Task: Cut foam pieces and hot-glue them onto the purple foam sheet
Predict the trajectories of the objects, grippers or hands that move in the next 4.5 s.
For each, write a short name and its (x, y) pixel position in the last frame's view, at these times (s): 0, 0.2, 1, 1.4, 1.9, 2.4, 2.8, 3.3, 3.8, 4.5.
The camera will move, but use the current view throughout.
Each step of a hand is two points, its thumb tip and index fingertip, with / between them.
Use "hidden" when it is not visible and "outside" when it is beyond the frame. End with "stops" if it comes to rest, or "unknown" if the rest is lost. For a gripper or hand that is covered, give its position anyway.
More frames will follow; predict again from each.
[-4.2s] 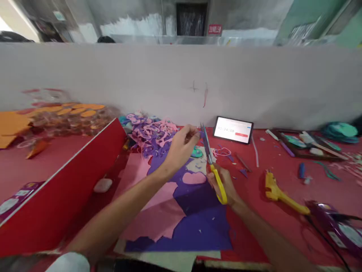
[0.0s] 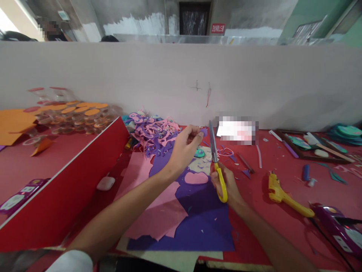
left hand: (202, 134)/(200, 139) (203, 134)/(200, 140) (205, 137)/(202, 142) (207, 139)/(204, 145) (206, 139)/(203, 145) (205, 137)/(202, 142) (203, 136)/(200, 142) (203, 136)/(199, 142) (200, 134)/(198, 139) (198, 132)/(197, 135)

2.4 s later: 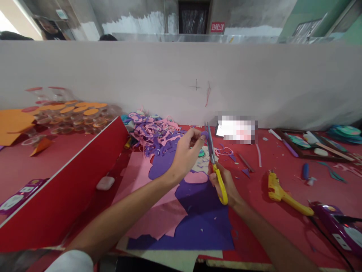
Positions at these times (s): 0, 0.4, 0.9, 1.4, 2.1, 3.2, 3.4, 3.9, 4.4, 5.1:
small purple foam piece: (205, 134) (204, 133) (204, 133) (202, 131) (199, 130) (202, 131) (202, 132) (202, 132) (202, 132) (199, 130)
left hand: (205, 136)/(201, 142) (203, 135)/(200, 141) (202, 135)/(199, 141) (199, 133)/(198, 139) (198, 131)/(196, 134) (201, 134)/(200, 138) (200, 135)/(200, 139) (199, 137)/(199, 140) (199, 136)/(200, 139) (199, 133)/(200, 136)
right hand: (208, 172)/(210, 176) (207, 172)/(211, 176) (207, 172)/(210, 176) (206, 172)/(212, 177) (209, 170)/(209, 173) (212, 173)/(208, 177) (211, 175)/(209, 178) (211, 175)/(209, 179) (207, 173)/(211, 179) (215, 160)/(216, 175)

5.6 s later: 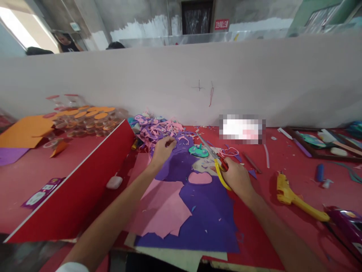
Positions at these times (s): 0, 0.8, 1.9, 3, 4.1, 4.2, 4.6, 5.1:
small purple foam piece: (175, 141) (201, 168) (207, 170) hidden hidden hidden hidden hidden
purple foam strip: hidden hidden hidden (201, 169) (213, 196) (211, 200) stops
left hand: (175, 141)/(175, 145) (199, 169)/(200, 171) (173, 152)/(173, 147) (197, 169)/(197, 169) (184, 161)/(190, 155) (179, 160)/(187, 149) (206, 189)/(207, 187) (208, 198)/(204, 193)
right hand: (214, 165)/(222, 167) (207, 170)/(206, 168) (204, 171)/(205, 174) (205, 168)/(206, 170) (209, 181)/(211, 184) (208, 189)/(211, 192) (210, 193)/(213, 194) (210, 186)/(211, 188)

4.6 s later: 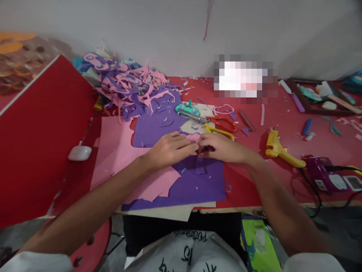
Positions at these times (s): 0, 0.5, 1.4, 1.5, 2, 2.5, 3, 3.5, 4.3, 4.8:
reddish-brown pen: (247, 121) (247, 121) (247, 121) (247, 121) (247, 121) (247, 121) (247, 121) (249, 118) (224, 155) (219, 156)
left hand: (194, 152)/(196, 150) (196, 161)/(192, 156) (193, 156)/(187, 153) (193, 156)/(188, 153) (193, 155)/(191, 151) (198, 179)/(194, 172) (197, 182)/(196, 174) (198, 184)/(196, 174) (198, 184)/(194, 177) (198, 185)/(193, 177)
right hand: (199, 155)/(201, 156) (199, 148)/(199, 150) (198, 163)/(201, 162) (198, 163)/(200, 162) (198, 166)/(201, 166) (200, 164)/(205, 162) (210, 139)/(213, 142) (244, 123)/(245, 114) (211, 153)/(207, 156) (208, 158)/(209, 162)

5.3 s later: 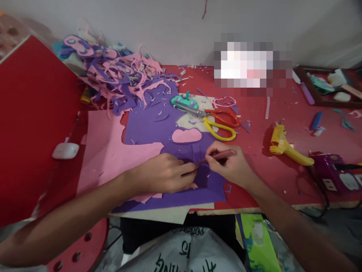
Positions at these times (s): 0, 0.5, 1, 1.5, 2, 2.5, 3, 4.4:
reddish-brown pen: (219, 156) (220, 158) (225, 159) (210, 144) (208, 150) (208, 151) (209, 149) (211, 194)
left hand: (194, 185)/(190, 177) (194, 186)/(190, 176) (195, 185)/(192, 177) (201, 198)/(195, 175) (204, 197)/(197, 177) (203, 198)/(196, 176) (203, 199)/(196, 176) (190, 160)/(202, 150)
right hand: (207, 158)/(209, 162) (207, 161)/(210, 165) (210, 161)/(212, 166) (199, 144)/(203, 151) (201, 152)/(204, 158) (199, 154)/(200, 159) (200, 152)/(203, 157) (203, 185)/(196, 180)

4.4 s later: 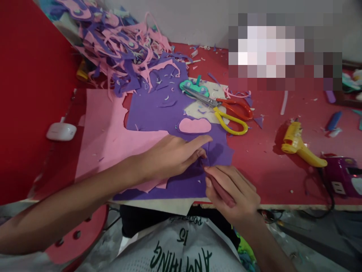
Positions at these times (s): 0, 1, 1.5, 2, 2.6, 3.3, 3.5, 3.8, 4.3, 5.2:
reddish-brown pen: (219, 188) (216, 183) (219, 185) (251, 169) (233, 174) (232, 173) (231, 172) (232, 173) (235, 170) (232, 173)
left hand: (198, 152)/(211, 141) (196, 154)/(209, 145) (196, 154)/(210, 148) (189, 156)/(211, 153) (185, 155)/(205, 161) (185, 155)/(205, 163) (188, 156)/(204, 163) (189, 157)/(202, 163) stops
right hand: (211, 179)/(205, 173) (209, 176)/(202, 169) (211, 176)/(206, 171) (237, 166)/(232, 165) (222, 172)/(217, 170) stops

